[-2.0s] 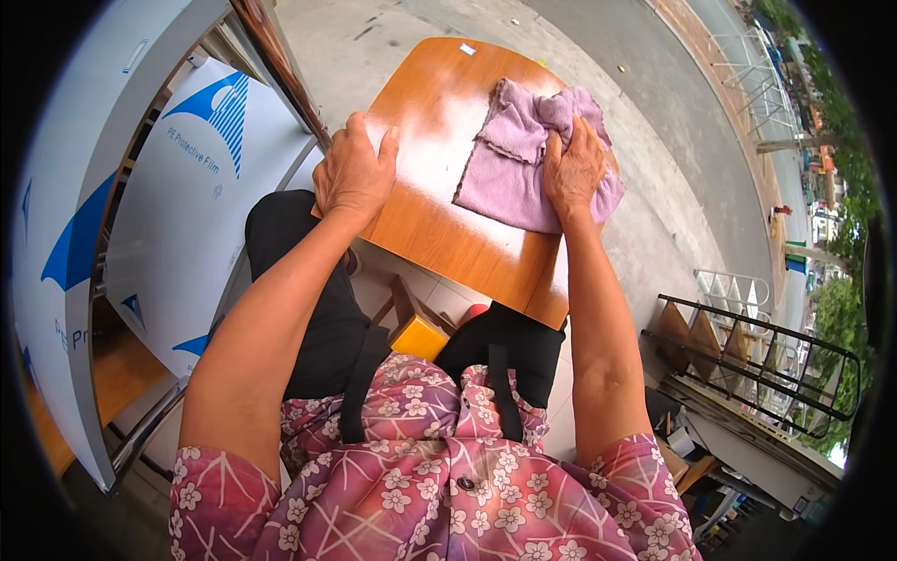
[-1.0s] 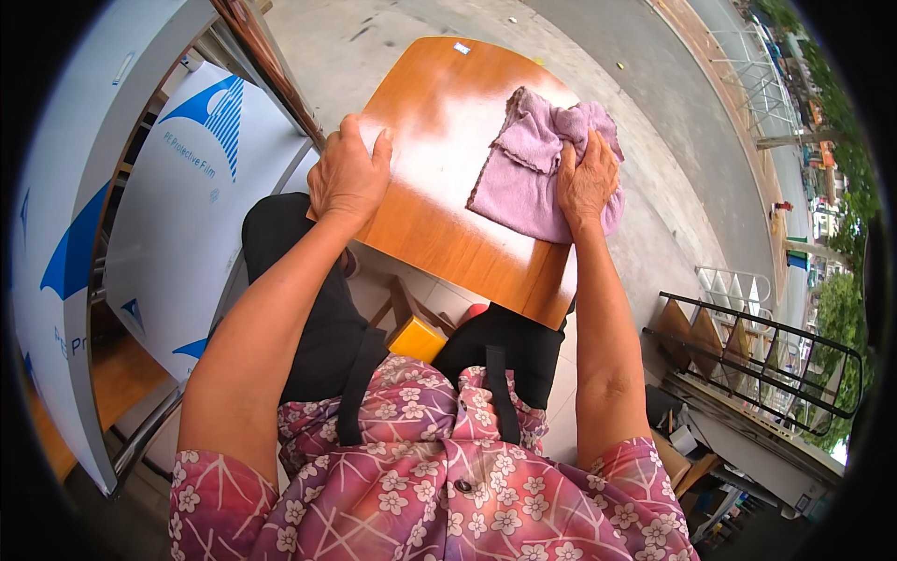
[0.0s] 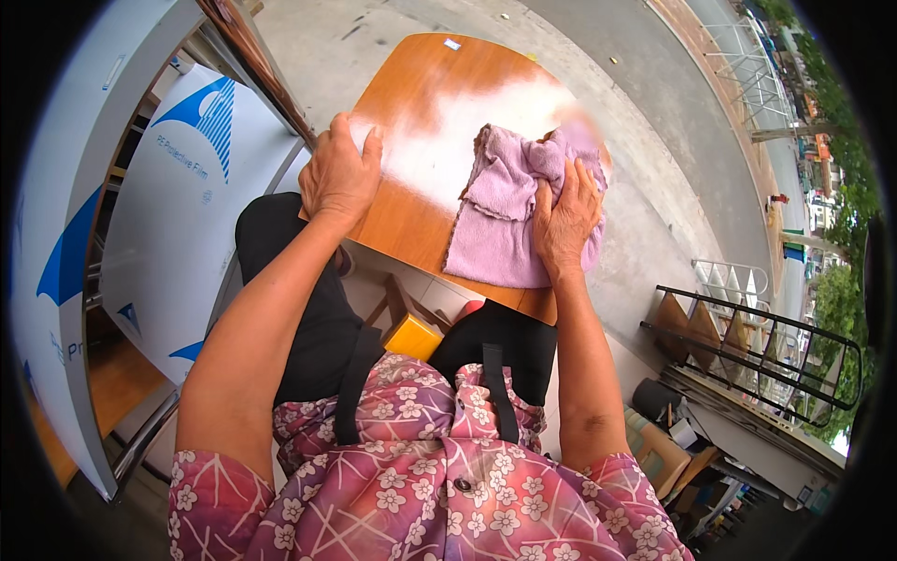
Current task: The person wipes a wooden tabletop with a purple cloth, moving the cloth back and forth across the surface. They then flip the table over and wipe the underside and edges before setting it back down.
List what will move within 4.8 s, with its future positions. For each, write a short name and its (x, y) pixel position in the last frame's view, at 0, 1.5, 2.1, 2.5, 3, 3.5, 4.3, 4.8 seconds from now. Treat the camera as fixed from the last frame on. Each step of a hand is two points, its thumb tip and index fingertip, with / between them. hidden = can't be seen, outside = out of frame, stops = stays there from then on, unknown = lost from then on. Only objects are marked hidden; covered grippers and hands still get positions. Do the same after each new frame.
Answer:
purple cloth: (524, 205) (501, 129) (454, 214) (463, 176) (498, 116) (462, 210) (452, 202) (469, 147)
right hand: (540, 186)/(568, 159) (511, 101)/(536, 80) (447, 220)/(466, 176) (466, 155)/(486, 118) (508, 87)/(534, 68) (458, 203)/(481, 160) (444, 189)/(461, 146) (467, 114)/(493, 86)

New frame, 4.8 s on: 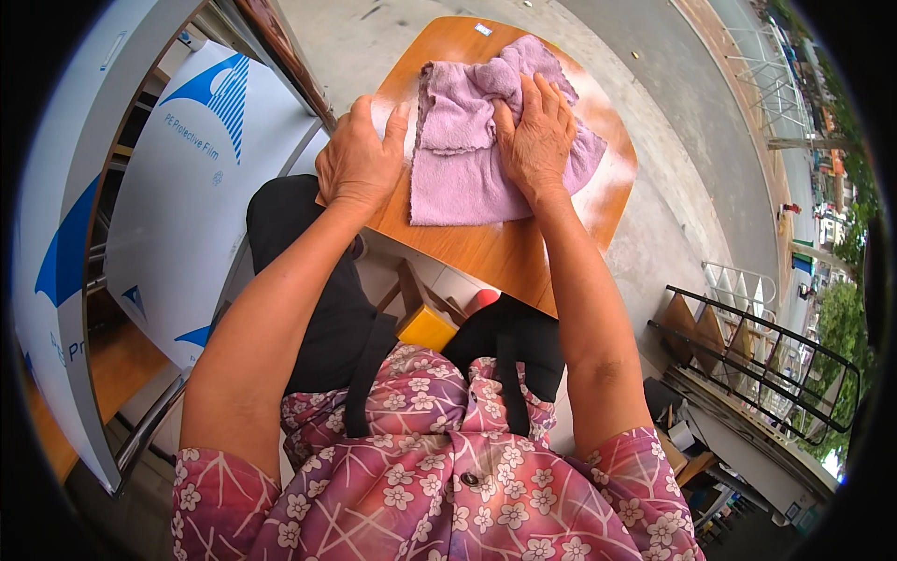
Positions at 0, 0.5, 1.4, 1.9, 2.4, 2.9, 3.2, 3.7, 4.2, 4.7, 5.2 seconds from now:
purple cloth: (496, 137) (503, 115) (485, 178) (486, 179) (486, 180) (482, 186) (482, 171) (460, 163) (488, 165) (456, 110) (474, 118)
left hand: (405, 109)/(368, 102) (407, 111)/(366, 101) (400, 114)/(363, 96) (399, 115)/(364, 96) (397, 116)/(365, 98) (389, 104)/(362, 102) (385, 100)/(365, 100) (359, 102)/(346, 91) (485, 177)/(481, 114) (442, 108)/(468, 84) (455, 117)/(486, 99)
right hand: (496, 103)/(524, 77) (508, 81)/(540, 61) (483, 155)/(511, 121) unknown

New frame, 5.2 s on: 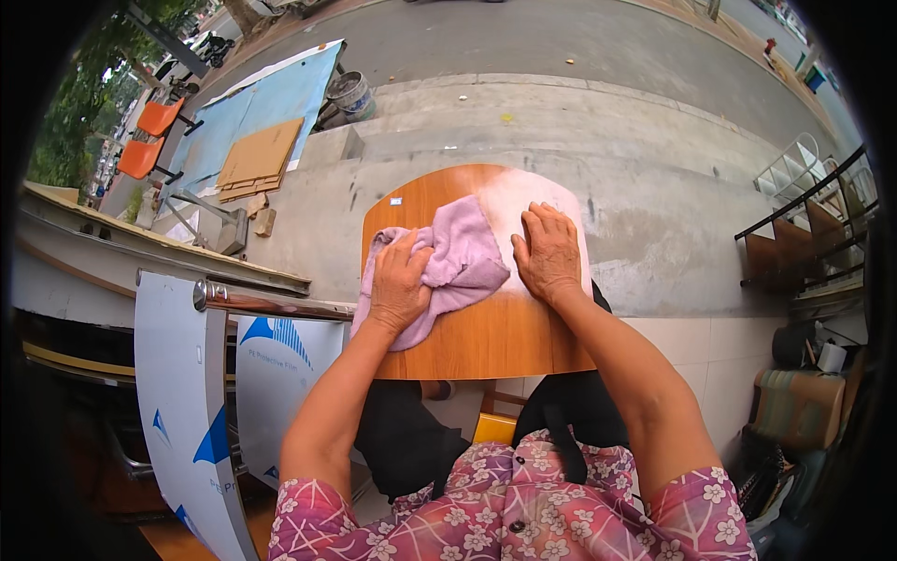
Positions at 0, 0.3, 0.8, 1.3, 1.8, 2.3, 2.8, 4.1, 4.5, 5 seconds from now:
purple cloth: (432, 266) (401, 243) (435, 260) (436, 271) (415, 258) (428, 262) (431, 269) (447, 234) (468, 217) (466, 219)
left hand: (420, 274)/(428, 248) (380, 247)/(384, 227) (423, 264)/(436, 243) (423, 266)/(433, 243) (399, 255)/(401, 231) (421, 268)/(423, 242) (418, 272)/(421, 243) (455, 232)/(460, 204) (479, 214)/(468, 181) (476, 220)/(465, 185)

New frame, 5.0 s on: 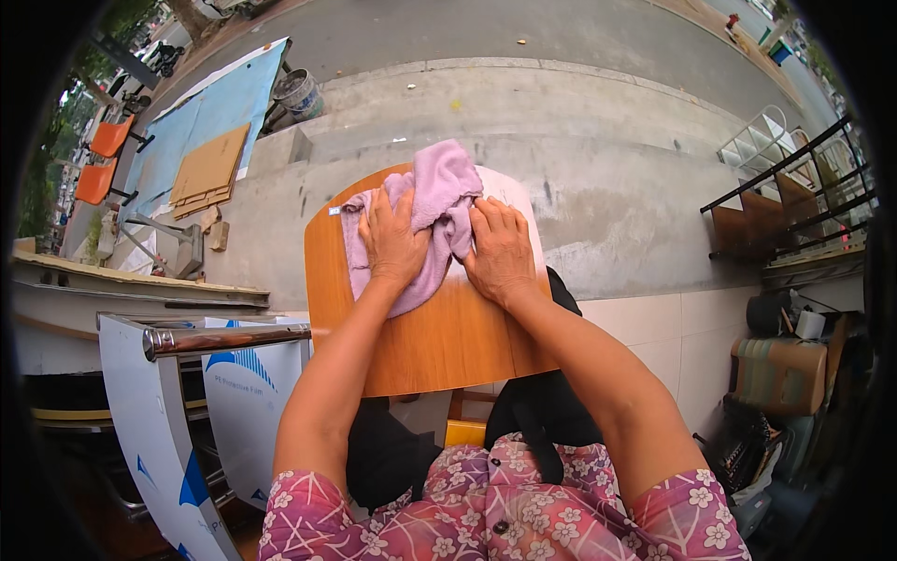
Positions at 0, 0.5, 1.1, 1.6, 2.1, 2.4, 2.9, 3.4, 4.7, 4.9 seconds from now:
purple cloth: (412, 222) (411, 223) (413, 245) (415, 244) (414, 217) (406, 198) (418, 292) (408, 224) stops
left hand: (423, 222)/(408, 186) (422, 221)/(408, 185) (434, 247)/(418, 211) (434, 253)/(417, 213) (424, 215)/(407, 179) (419, 195)/(399, 163) (434, 312)/(414, 270) (424, 225)/(401, 190) (422, 215)/(399, 179) (425, 228)/(402, 191)

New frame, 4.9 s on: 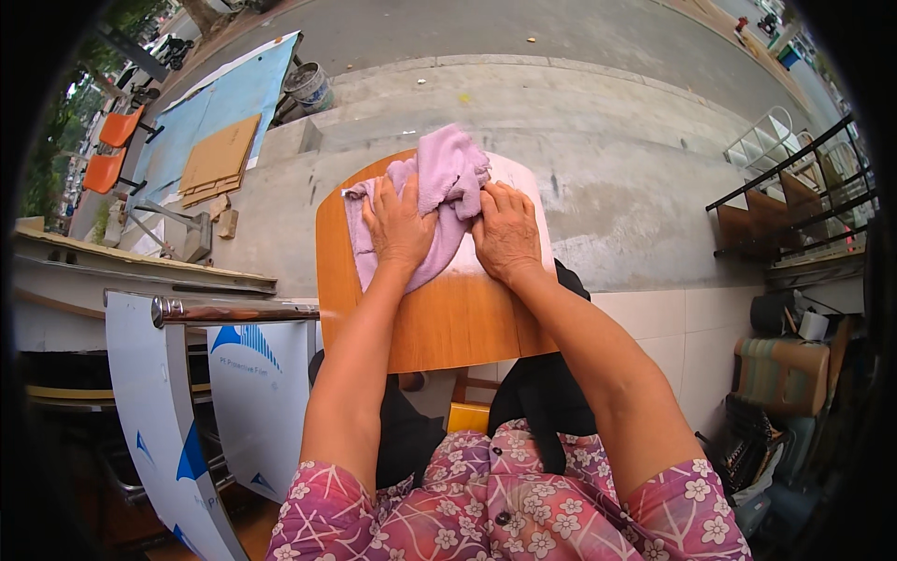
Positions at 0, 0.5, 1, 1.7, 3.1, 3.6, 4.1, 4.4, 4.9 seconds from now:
purple cloth: (418, 205) (425, 281) (413, 203) (392, 279) (386, 236) (423, 287) (423, 233) (431, 258) (437, 279)
left hand: (434, 211)/(412, 174) (444, 300)/(421, 257) (429, 206)/(408, 170) (401, 293)/(380, 253) (393, 244)/(371, 210) (434, 302)/(417, 265) (445, 224)/(422, 195) (460, 257)/(435, 223) (457, 286)/(437, 249)
right hand: (477, 217)/(481, 192) (478, 215)/(480, 192) (477, 217)/(480, 192) (478, 215)/(481, 194) (477, 215)/(481, 192) (480, 213)/(482, 191) (489, 212)/(484, 189) stops

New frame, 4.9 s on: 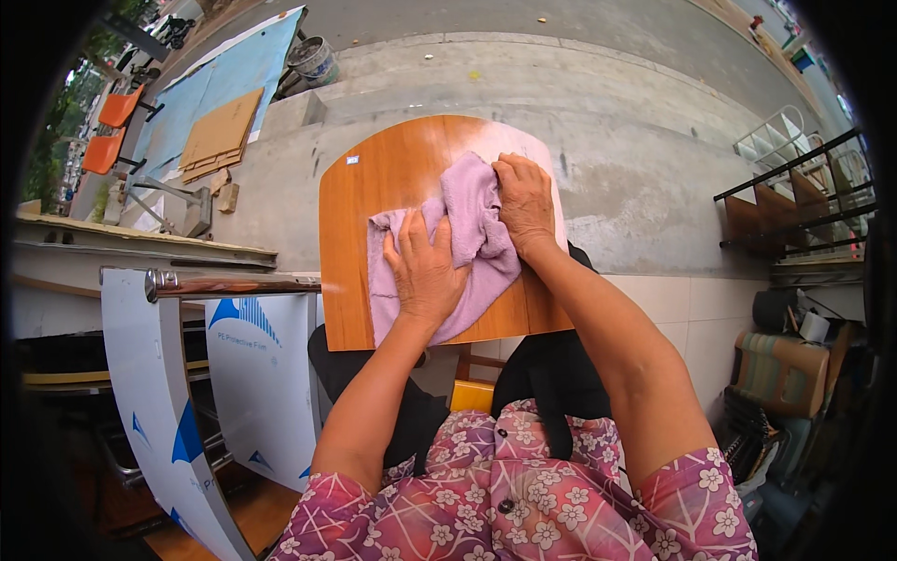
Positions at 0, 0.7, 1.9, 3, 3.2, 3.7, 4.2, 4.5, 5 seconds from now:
purple cloth: (444, 252) (414, 247) (431, 251) (481, 250) (482, 245) (496, 255) (493, 280) (512, 251) (498, 253)
left hand: (465, 260)/(445, 220) (420, 251)/(412, 216) (362, 235)/(342, 216) (372, 230)/(354, 216) (371, 234)/(353, 218) (368, 237)/(351, 220) (361, 235)/(352, 226) (347, 252)/(351, 237) outside
right hand: (502, 185)/(497, 165) (503, 184)/(493, 164) (502, 177)/(498, 162) (456, 239)/(454, 203) (459, 234)/(460, 198) (473, 246)/(473, 209) (468, 276)/(467, 241) (492, 235)/(495, 206) (474, 237)/(477, 209)

